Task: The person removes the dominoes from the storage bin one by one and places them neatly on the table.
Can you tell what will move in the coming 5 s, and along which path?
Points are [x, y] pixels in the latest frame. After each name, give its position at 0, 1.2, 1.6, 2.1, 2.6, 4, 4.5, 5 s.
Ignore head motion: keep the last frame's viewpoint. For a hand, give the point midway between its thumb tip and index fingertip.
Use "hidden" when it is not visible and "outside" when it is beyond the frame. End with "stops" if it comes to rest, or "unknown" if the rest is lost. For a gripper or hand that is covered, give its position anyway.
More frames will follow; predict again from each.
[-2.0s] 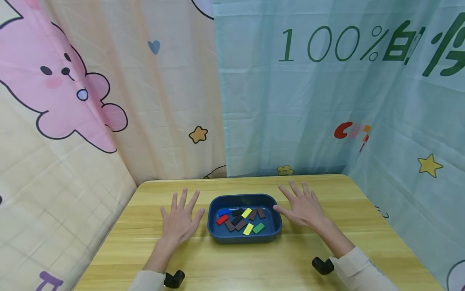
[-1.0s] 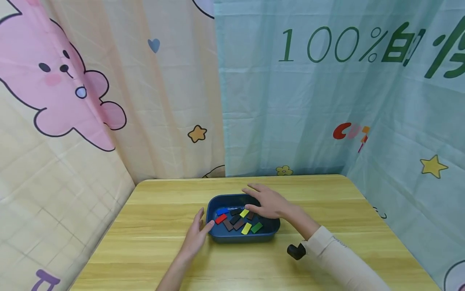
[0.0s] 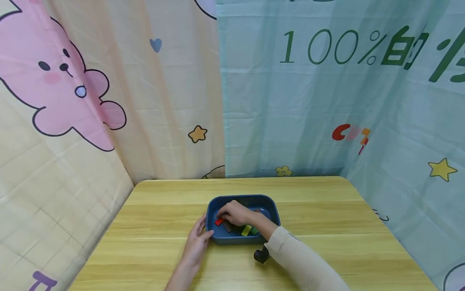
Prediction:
red domino: [219, 221] [222, 216] [232, 208] [250, 200] [268, 194] [291, 204] stops
right hand: [216, 219] [220, 217] [231, 210] [248, 201] [266, 193] [290, 203] [290, 203] [288, 198]

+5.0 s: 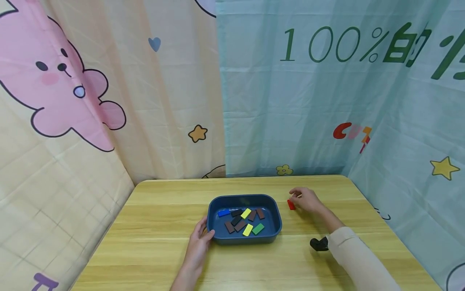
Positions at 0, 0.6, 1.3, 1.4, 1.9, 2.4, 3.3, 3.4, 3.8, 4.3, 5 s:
blue domino: [224, 213] [224, 213] [224, 213] [224, 213] [224, 213] [224, 213] [221, 213] [221, 213] [222, 215] [223, 211] [234, 204]
right hand: [289, 197] [275, 192] [251, 193] [247, 195] [234, 200] [223, 208] [219, 213] [219, 214] [219, 217] [220, 212] [231, 205]

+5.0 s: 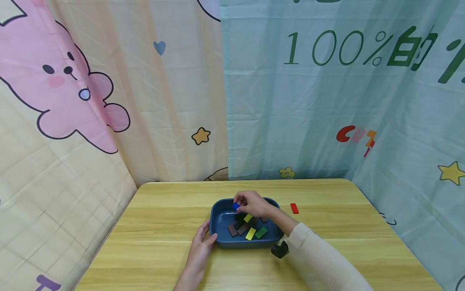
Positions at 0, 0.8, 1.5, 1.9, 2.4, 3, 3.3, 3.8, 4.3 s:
blue domino: [237, 207] [260, 197] [287, 196] [298, 201] [303, 206] stops
right hand: [234, 208] [258, 199] [286, 196] [297, 201] [302, 206] [303, 207] [304, 207] [301, 201] [290, 198]

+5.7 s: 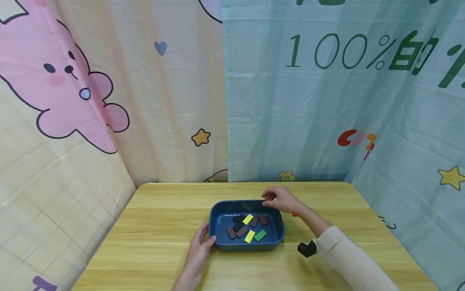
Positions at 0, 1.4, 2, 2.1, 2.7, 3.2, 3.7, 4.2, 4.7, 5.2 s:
brown domino: [231, 233] [231, 233] [231, 233] [232, 232] [233, 228] [238, 224] [248, 218] [257, 214] [267, 209] [284, 206]
right hand: [261, 202] [227, 227] [226, 232] [227, 230] [228, 225] [234, 221] [243, 215] [254, 208] [264, 205] [281, 201]

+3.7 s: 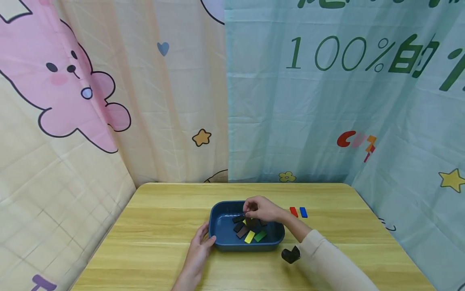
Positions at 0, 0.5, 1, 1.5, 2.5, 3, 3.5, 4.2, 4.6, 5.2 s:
brown domino: [248, 218] [258, 214] [268, 210] [284, 207] [312, 214] stops
right hand: [243, 216] [254, 209] [264, 206] [281, 202] [309, 209] [311, 210] [312, 209] [313, 208] [308, 206] [294, 205]

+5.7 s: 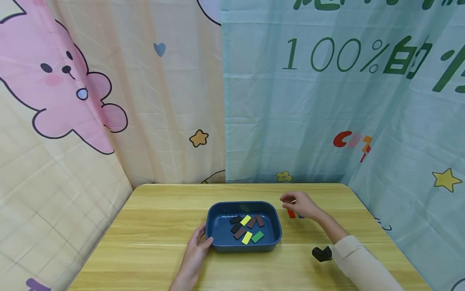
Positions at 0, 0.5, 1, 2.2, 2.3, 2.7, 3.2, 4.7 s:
brown domino: [240, 233] [240, 233] [240, 233] [239, 231] [238, 231] [239, 226] [241, 219] [271, 203]
right hand: [280, 204] [264, 206] [248, 213] [238, 233] [238, 232] [240, 228] [243, 223] [273, 207]

